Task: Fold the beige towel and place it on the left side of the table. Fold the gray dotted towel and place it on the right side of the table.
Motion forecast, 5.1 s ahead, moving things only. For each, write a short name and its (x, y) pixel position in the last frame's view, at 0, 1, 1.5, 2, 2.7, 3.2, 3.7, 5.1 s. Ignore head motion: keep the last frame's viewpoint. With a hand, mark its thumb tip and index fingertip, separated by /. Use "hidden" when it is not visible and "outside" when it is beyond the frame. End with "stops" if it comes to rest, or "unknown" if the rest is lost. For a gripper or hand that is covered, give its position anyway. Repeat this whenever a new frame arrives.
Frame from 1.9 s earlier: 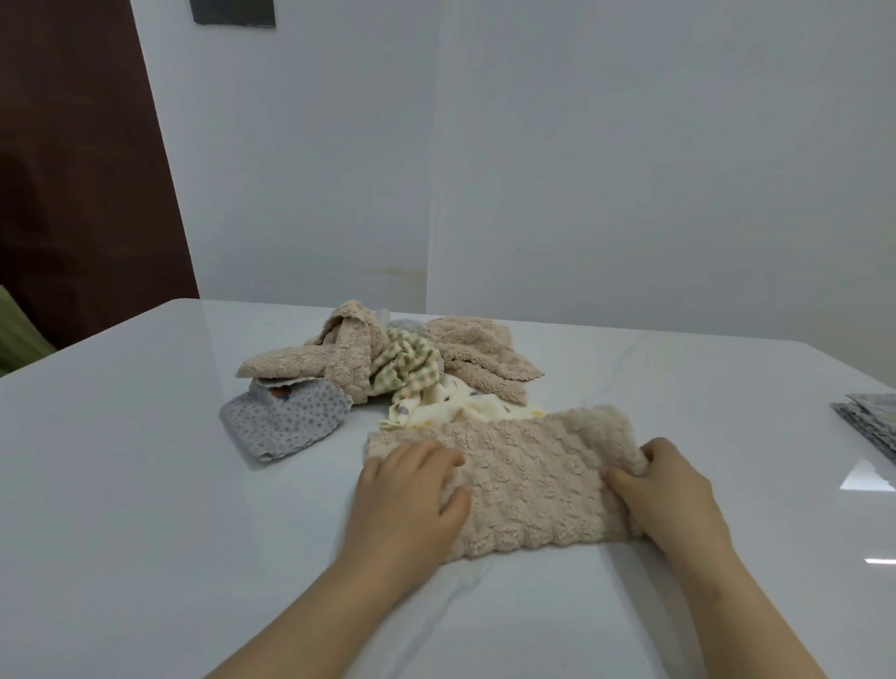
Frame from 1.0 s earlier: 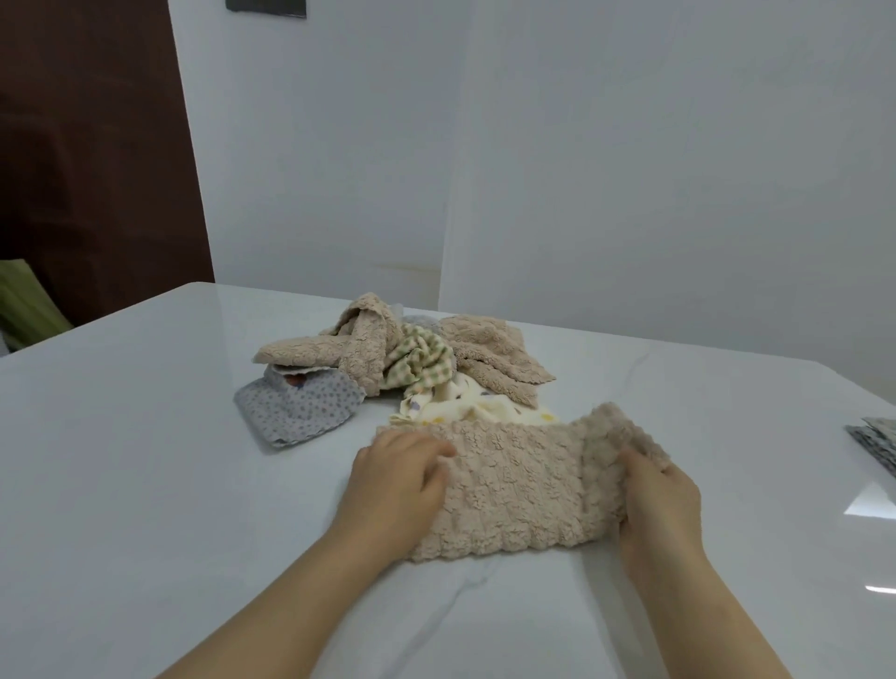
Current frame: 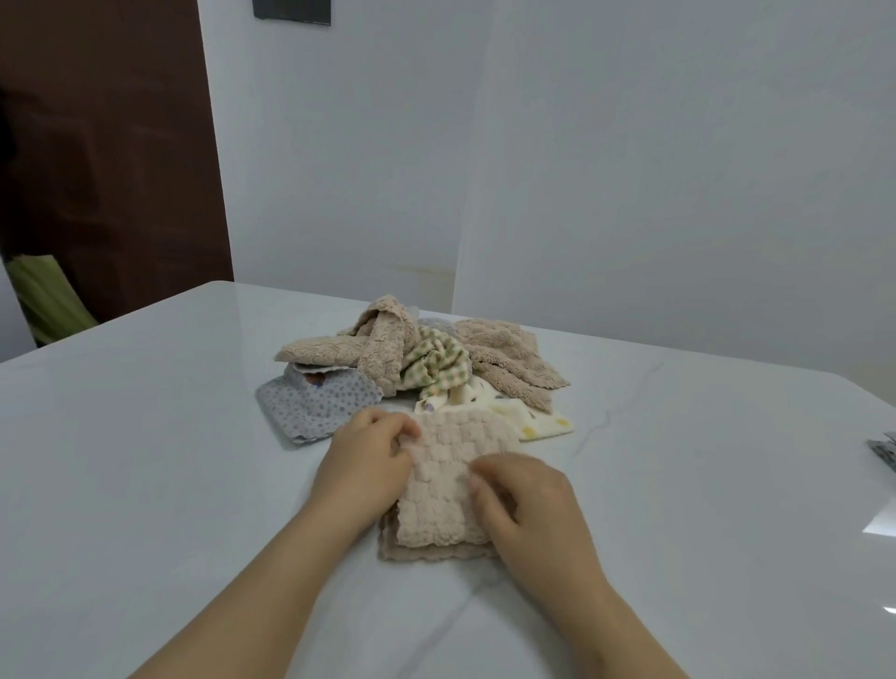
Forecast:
beige textured towel: (451, 483) (457, 502) (357, 428) (159, 369) (116, 345) stops
gray dotted towel: (316, 403) (316, 403) (316, 403) (316, 403) (316, 403) (316, 403) (330, 427) (469, 411)
left hand: (405, 438)/(428, 426) (448, 483)/(411, 493) (306, 389)/(304, 386) (91, 336)/(100, 331) (69, 312)/(97, 310) (266, 367)/(291, 368) (360, 425)/(357, 432) (482, 399)/(492, 403)
right hand: (472, 475)/(456, 475) (491, 479)/(524, 504) (366, 402)/(386, 408) (129, 355)/(149, 352) (118, 340)/(149, 339) (338, 395)/(334, 394) (457, 459)/(455, 423) (514, 413)/(494, 421)

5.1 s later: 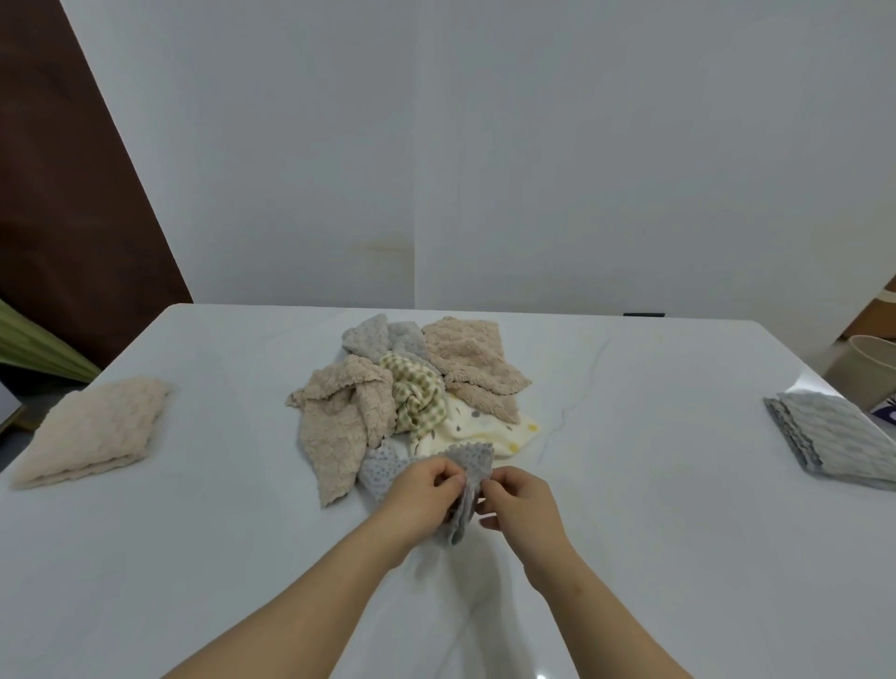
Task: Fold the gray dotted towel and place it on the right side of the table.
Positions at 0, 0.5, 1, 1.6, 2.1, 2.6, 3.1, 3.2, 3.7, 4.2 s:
gray dotted towel: (451, 480) (486, 445) (558, 425) (543, 539) (524, 578) (506, 576) (504, 577) (496, 575) (473, 573) (479, 583)
left hand: (460, 473)/(469, 487) (442, 396)/(460, 395) (479, 376)/(498, 371) (477, 500)/(487, 480) (504, 529)/(483, 527) (436, 522)/(453, 527) (475, 557)/(477, 511) (454, 551)/(455, 519) (405, 516)/(418, 483) (457, 543)/(457, 492)
right hand: (486, 484)/(471, 496) (542, 436)/(530, 434) (631, 425)/(629, 428) (587, 548)/(583, 553) (559, 564)/(547, 549) (540, 578)/(538, 541) (537, 578)/(537, 539) (537, 577)/(537, 538) (543, 574)/(539, 530) (542, 551)/(530, 524)

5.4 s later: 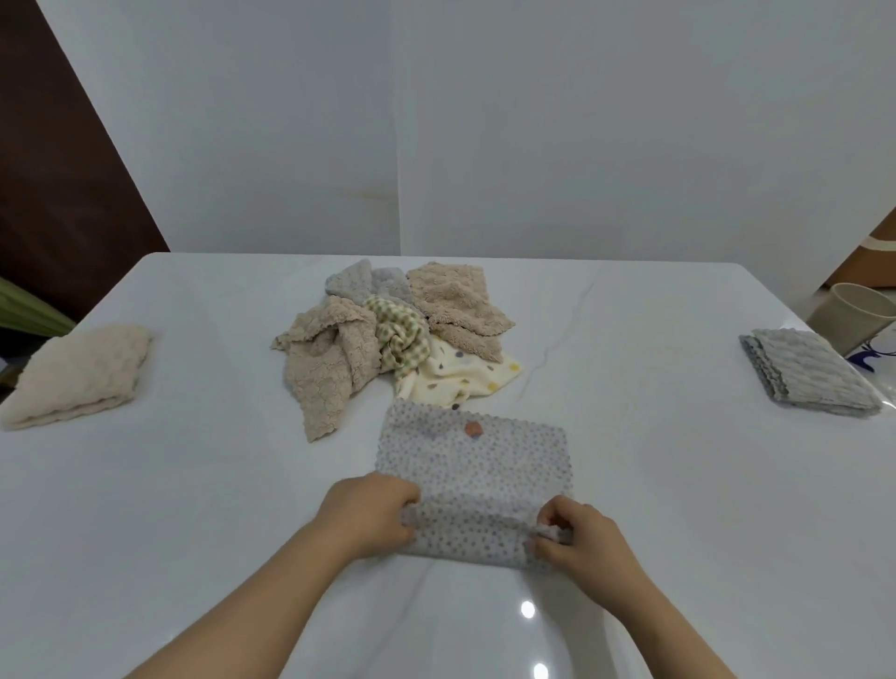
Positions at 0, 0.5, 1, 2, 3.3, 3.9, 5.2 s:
gray dotted towel: (473, 490) (467, 520) (465, 513) (466, 497) (477, 500) (483, 500) (429, 477)
left hand: (417, 519)/(413, 511) (405, 507)/(402, 490) (389, 476)/(389, 472) (386, 442)/(377, 451) (449, 512)/(438, 469) (501, 531)/(472, 461) (405, 454)/(412, 471)
right hand: (534, 541)/(544, 538) (536, 531)/(543, 536) (552, 504)/(554, 504) (556, 455)/(553, 464) (541, 501)/(564, 509) (546, 518)/(561, 519) (413, 502)/(415, 504)

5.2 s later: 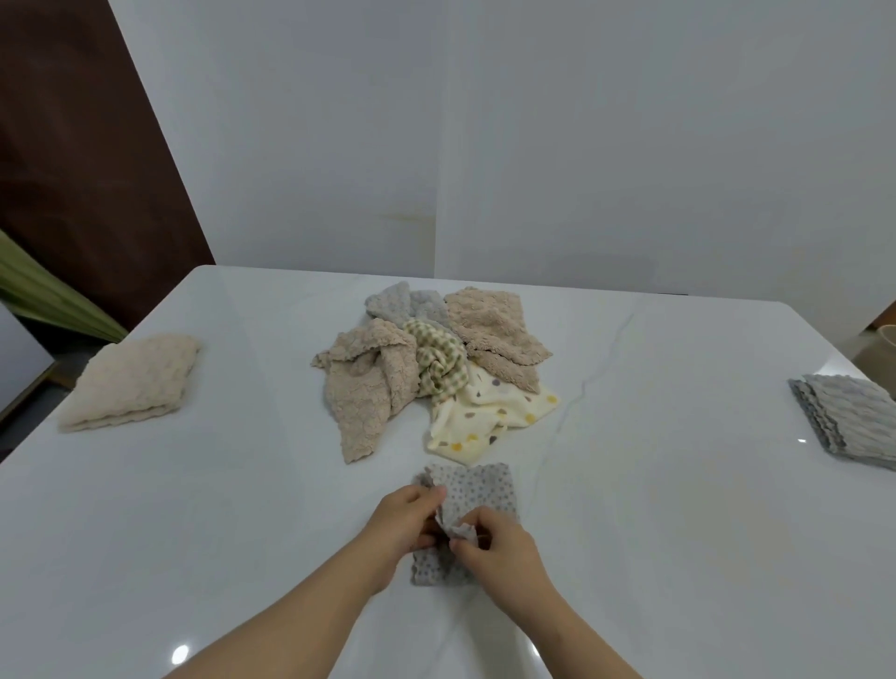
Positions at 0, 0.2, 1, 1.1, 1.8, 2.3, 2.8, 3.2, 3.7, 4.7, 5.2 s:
gray dotted towel: (469, 511) (469, 511) (469, 529) (470, 528) (467, 532) (461, 506) (498, 443) (610, 419) (649, 386) (650, 312) (650, 312)
left hand: (444, 485)/(450, 503) (435, 504)/(439, 507) (458, 546)/(410, 489) (454, 544)/(407, 514) (436, 543)/(415, 530) (424, 512)/(401, 505) (458, 445)/(478, 439) (579, 421)/(593, 411) (639, 389)/(635, 373) (644, 324)/(631, 305) (606, 378)/(604, 374)
right hand: (453, 536)/(457, 540) (441, 539)/(448, 546) (494, 539)/(514, 544) (494, 544)/(515, 546) (500, 535)/(516, 532) (484, 507)/(491, 516) (520, 458)/(526, 439) (646, 431)/(646, 412) (689, 401)/(691, 389) (682, 321)/(686, 308) (656, 391)/(641, 385)

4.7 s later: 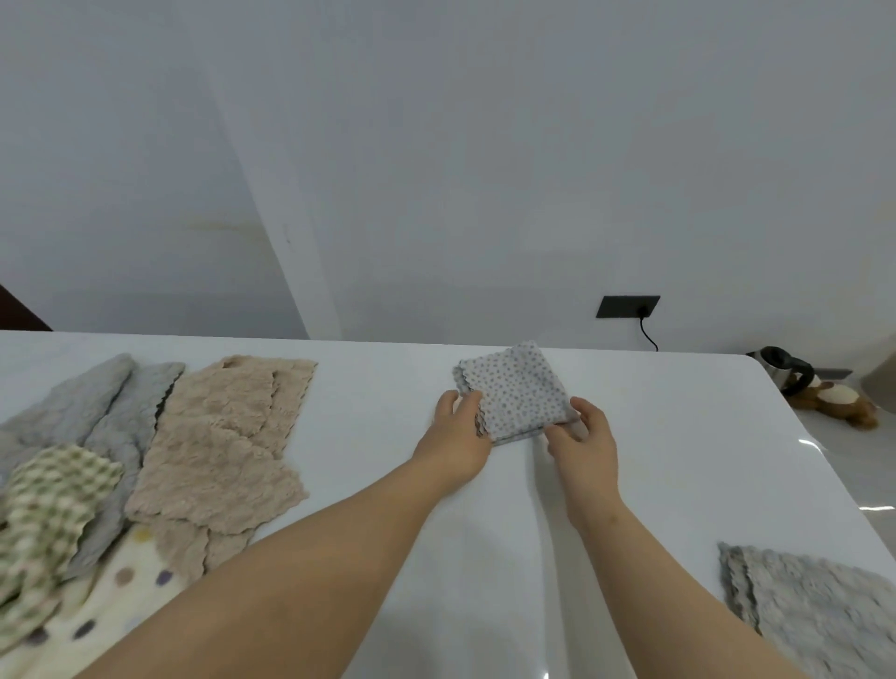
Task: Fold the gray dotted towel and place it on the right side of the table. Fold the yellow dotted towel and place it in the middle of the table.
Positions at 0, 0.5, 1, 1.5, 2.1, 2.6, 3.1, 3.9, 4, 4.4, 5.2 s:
pale yellow polka-dot towel: (95, 605) (95, 605) (95, 605) outside outside outside outside outside outside outside outside
left hand: (486, 427)/(479, 384) (351, 576)/(373, 548) outside outside outside outside outside outside outside outside outside
right hand: (548, 424)/(563, 396) (437, 609)/(431, 575) outside outside outside outside outside outside outside outside outside

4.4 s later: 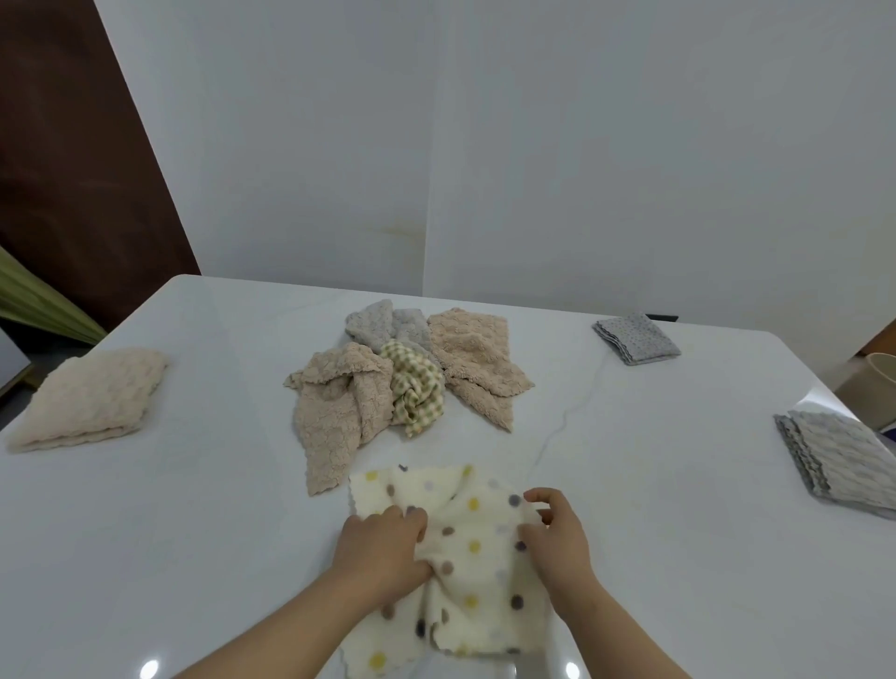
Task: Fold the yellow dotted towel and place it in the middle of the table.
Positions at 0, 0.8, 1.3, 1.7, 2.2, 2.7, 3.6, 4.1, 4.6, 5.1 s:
pale yellow polka-dot towel: (451, 564) (455, 575) (462, 576) (451, 570) (451, 570) (446, 556) (441, 587) (444, 600) (447, 580) (447, 577)
left hand: (434, 548)/(418, 523) (433, 542)/(438, 494) (452, 541)/(439, 487) (431, 546)/(433, 511) (405, 644)/(410, 599) (364, 651)/(387, 624) (364, 560)/(350, 581) (360, 545)/(349, 560) (355, 518)/(356, 525) (354, 508)/(352, 521)
right hand: (528, 532)/(517, 500) (530, 523)/(498, 500) (531, 529)/(513, 490) (529, 548)/(518, 511) (478, 638)/(485, 613) outside/(483, 631) (528, 608)/(523, 615) (532, 580)/(527, 590) (545, 550)/(557, 572) (547, 527)/(537, 531)

